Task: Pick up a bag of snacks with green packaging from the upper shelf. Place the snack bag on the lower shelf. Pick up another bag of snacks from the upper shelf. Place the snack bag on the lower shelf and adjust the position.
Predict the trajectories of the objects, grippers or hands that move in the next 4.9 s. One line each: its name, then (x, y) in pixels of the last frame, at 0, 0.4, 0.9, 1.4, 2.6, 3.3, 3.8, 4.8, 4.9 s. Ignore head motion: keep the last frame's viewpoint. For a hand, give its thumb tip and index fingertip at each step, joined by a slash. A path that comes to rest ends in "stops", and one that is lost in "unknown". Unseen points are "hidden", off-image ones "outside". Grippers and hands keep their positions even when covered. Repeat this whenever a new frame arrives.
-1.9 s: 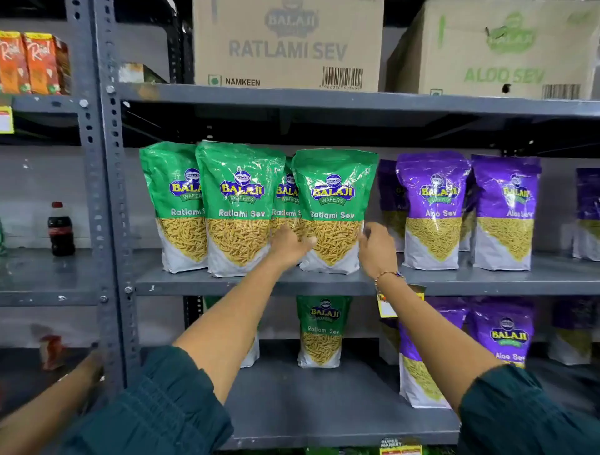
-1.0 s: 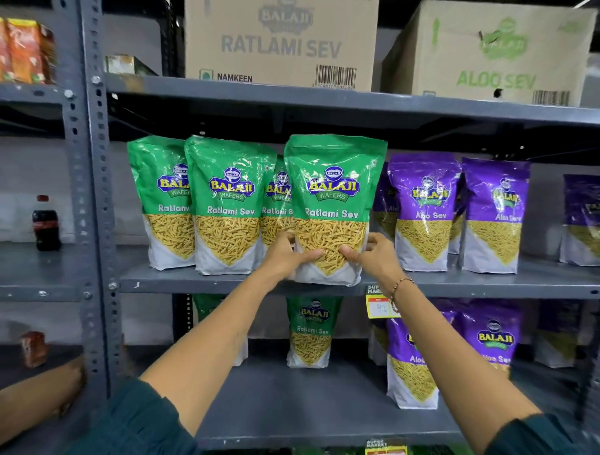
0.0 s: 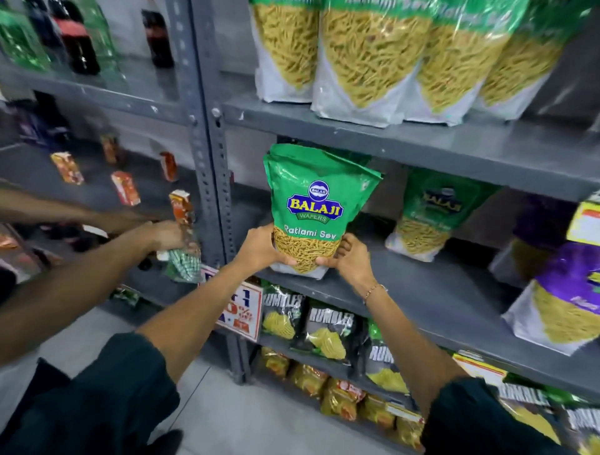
green Balaji Ratlami Sev bag: (312, 212) (301, 203) (296, 210) (297, 215) stops
green Balaji Ratlami Sev bag: (370, 47) (370, 47) (370, 47) (370, 47) (412, 11) (395, 238) (386, 229) (385, 236) (385, 236)
left hand: (299, 266)/(287, 237) (294, 244)/(283, 223) (290, 249)/(275, 233) (334, 159)/(329, 167) (360, 98)/(326, 69) (366, 295)/(342, 262) (364, 267)/(347, 248) (449, 65)/(434, 54) (443, 40)/(414, 26)
right hand: (315, 264)/(330, 242) (307, 243)/(319, 223) (309, 245)/(317, 228) (363, 178)/(360, 173) (428, 105)/(453, 73) (398, 309)/(412, 283) (394, 276)/(402, 257) (526, 96)/(534, 96) (525, 74)/(534, 71)

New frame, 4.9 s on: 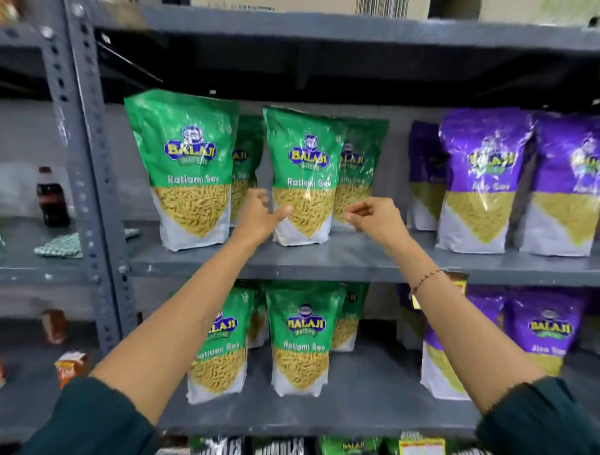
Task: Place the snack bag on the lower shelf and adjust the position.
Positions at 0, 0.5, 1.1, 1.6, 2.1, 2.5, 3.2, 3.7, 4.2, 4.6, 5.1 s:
green Balaji Ratlami Sev bag: (306, 176) (305, 178) (359, 179) (359, 181) (353, 231) stops
green Balaji Ratlami Sev bag: (189, 171) (189, 171) (189, 171) (189, 171) (189, 171) (189, 171) (216, 168) (218, 173) (222, 231) stops
left hand: (292, 204)/(274, 195) (301, 219)/(282, 215) (348, 225)/(336, 217) (349, 226)/(338, 216) (307, 220)/(297, 209) (200, 217)/(145, 199) (214, 219)/(205, 211) (216, 222)/(207, 213) (223, 257)/(225, 259) (267, 380)/(266, 368) (297, 379)/(284, 358)
right hand: (344, 216)/(347, 215) (322, 226)/(323, 216) (374, 227)/(379, 217) (374, 229)/(379, 219) (367, 225)/(373, 220) (239, 216)/(249, 207) (230, 214)/(244, 213) (231, 218)/(250, 219) (260, 283)/(260, 283) (326, 394)/(333, 391) (321, 387)/(327, 366)

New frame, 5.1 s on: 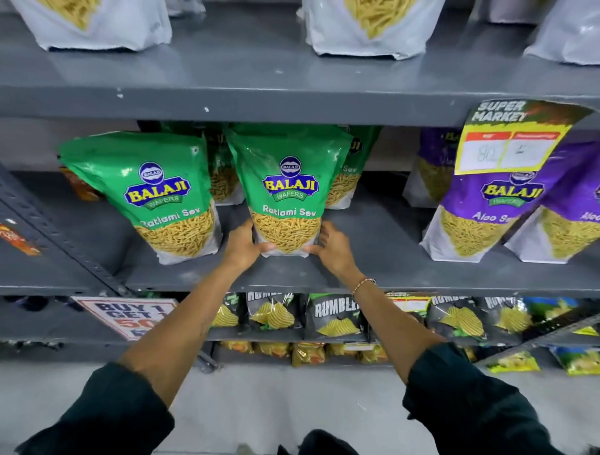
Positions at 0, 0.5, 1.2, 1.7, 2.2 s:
green Balaji Ratlami Sev bag: (159, 199) (159, 199) (159, 199) (155, 199) (178, 194)
green Balaji Ratlami Sev bag: (288, 192) (344, 196) stops
left hand: (276, 244)/(262, 221) (324, 249)/(308, 228) (281, 245)/(269, 234) (177, 255)/(149, 231) (188, 243)/(178, 225)
right hand: (304, 252)/(313, 229) (352, 253)/(360, 232) (339, 255)/(340, 253) (205, 252)/(224, 215) (221, 242)/(233, 228)

